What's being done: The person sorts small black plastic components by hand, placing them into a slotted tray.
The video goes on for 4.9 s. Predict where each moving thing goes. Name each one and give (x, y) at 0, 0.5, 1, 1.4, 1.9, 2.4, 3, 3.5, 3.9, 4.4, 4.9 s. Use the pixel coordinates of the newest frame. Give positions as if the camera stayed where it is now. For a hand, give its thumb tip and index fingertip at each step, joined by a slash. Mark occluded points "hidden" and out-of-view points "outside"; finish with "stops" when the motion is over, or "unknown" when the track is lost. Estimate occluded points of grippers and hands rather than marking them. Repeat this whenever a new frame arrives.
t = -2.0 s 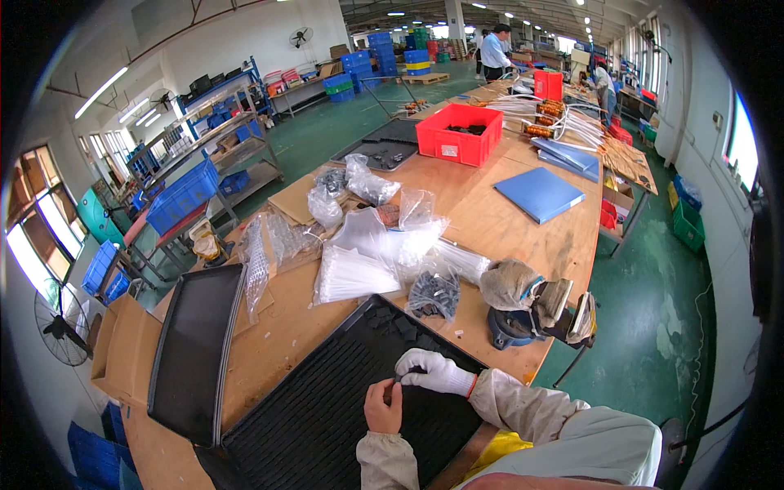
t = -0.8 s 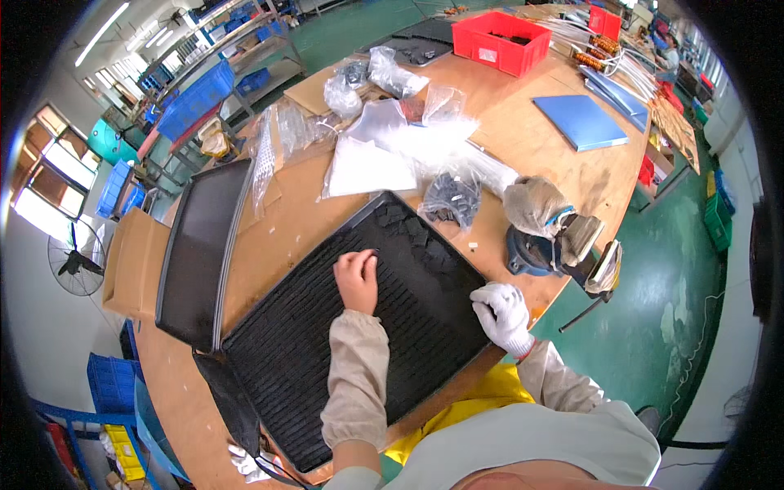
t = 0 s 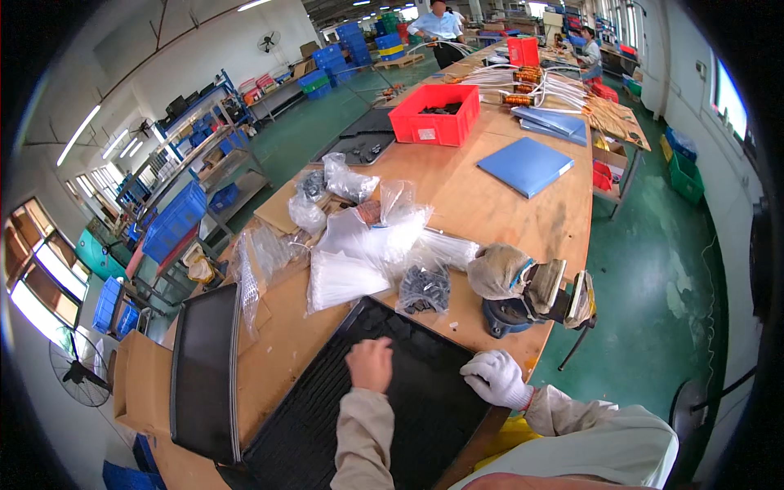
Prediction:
small black plastic component: hidden hidden hidden (435, 381) (451, 390) (451, 392) (425, 383) (418, 388) (423, 385) (412, 385) (403, 384)
left hand: (389, 355)/(386, 344) (428, 364)/(422, 351) (429, 363)/(423, 362) (438, 386)/(432, 385) (455, 397)/(447, 383) (456, 397)/(450, 387) (426, 389)/(422, 381) (423, 391)/(419, 388) (423, 389)/(421, 385) (412, 391)/(409, 384) (406, 389)/(401, 384)
right hand: (470, 378)/(468, 373) (470, 378)/(469, 372) (470, 378)/(468, 373) (469, 378)/(466, 370) (463, 388)/(456, 379) (468, 389)/(463, 385) (446, 317)/(438, 306) (430, 314)/(425, 299) (429, 308)/(428, 295) (415, 332)/(419, 315) (413, 374)/(410, 370)

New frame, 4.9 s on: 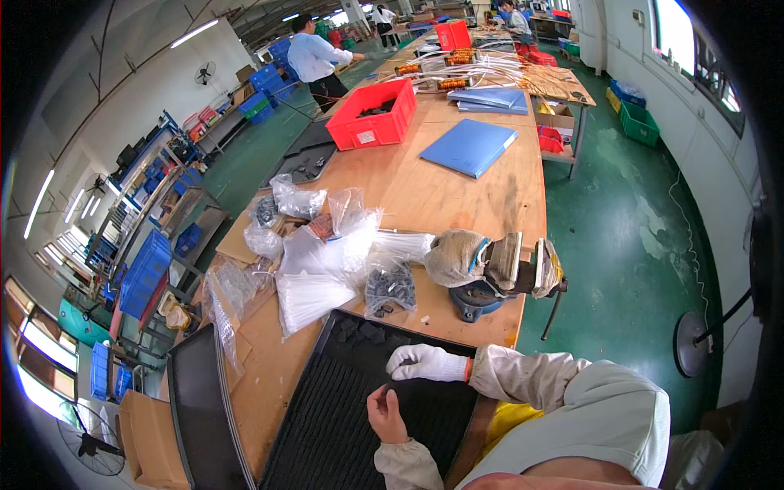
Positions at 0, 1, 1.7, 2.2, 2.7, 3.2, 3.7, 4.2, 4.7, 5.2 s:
small black plastic component: (390, 387) (393, 385) (392, 386) (391, 386) (395, 388) (396, 385) (342, 366) hidden hidden hidden
left hand: (393, 391)/(388, 387) (395, 392)/(387, 389) (394, 392)/(388, 390) (392, 392)/(388, 391) (397, 392)/(394, 392) (396, 391)/(392, 390) (348, 372)/(343, 369) (446, 391)/(440, 389) (477, 402)/(467, 394) (475, 411)/(469, 386)
right hand: (396, 375)/(393, 371) (396, 373)/(387, 371) (396, 378)/(391, 374) (399, 385)/(394, 378) (403, 388)/(397, 381) (404, 386)/(399, 379) (449, 366)/(445, 362) (458, 328)/(452, 326) (456, 332)/(450, 332) (460, 328)/(451, 327)

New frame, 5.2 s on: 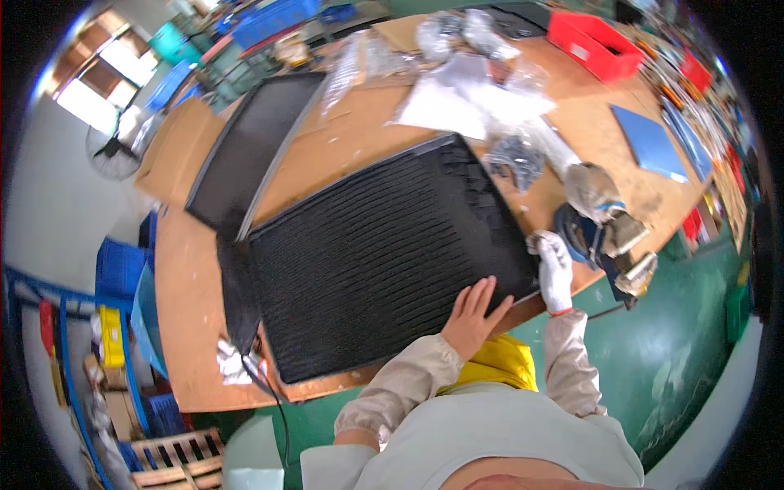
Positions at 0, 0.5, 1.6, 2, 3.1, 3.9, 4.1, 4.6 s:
left hand: (486, 319)/(503, 295) (482, 318)/(500, 303) (478, 353)/(477, 353) (499, 377)/(509, 349) (493, 377)/(500, 353) (488, 263)/(492, 247) (487, 266)/(490, 247) (487, 272)/(490, 257)
right hand: (542, 244)/(536, 238) (542, 256)/(535, 249) (519, 273)/(522, 266) (522, 290)/(513, 300) (533, 297)/(524, 300) (573, 292)/(563, 292) (568, 282)/(556, 281) (527, 228)/(523, 221)

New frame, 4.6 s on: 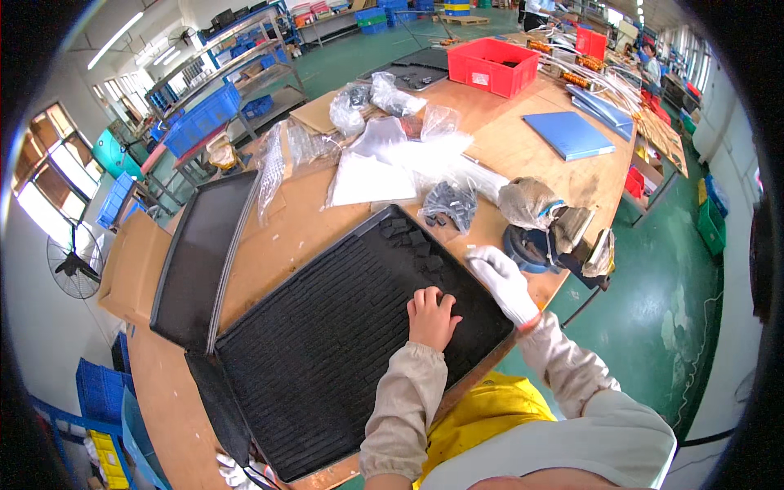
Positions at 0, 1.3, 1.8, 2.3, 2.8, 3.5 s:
small black plastic component: hidden hidden (444, 294) (431, 281) (416, 278) (428, 281)
left hand: (456, 318)/(453, 303) (452, 317)/(445, 304) (447, 303)/(443, 286) (430, 289)/(425, 278) (417, 285)/(413, 275) (427, 291)/(422, 282)
right hand: (478, 262)/(471, 257) (447, 237)/(438, 224) (447, 237)/(439, 230) (447, 236)/(445, 229) (444, 265)/(442, 260) (441, 268)/(435, 268)

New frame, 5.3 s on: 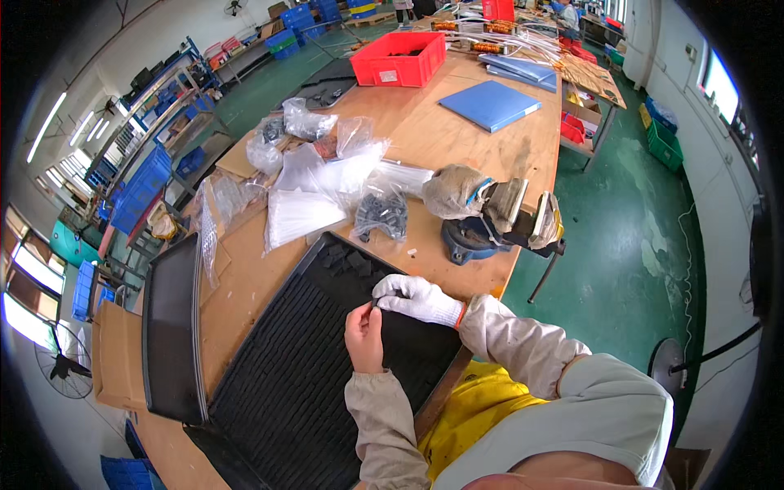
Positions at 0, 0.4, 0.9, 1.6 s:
small black plastic component: (374, 303) (395, 315) (430, 341) hidden
left hand: (375, 310)/(371, 303) (399, 323)/(397, 309) (436, 353)/(431, 339) (418, 323)/(417, 304)
right hand: (382, 303)/(377, 296) (396, 276)/(397, 277) (397, 273)/(394, 273) (409, 255)/(405, 257)

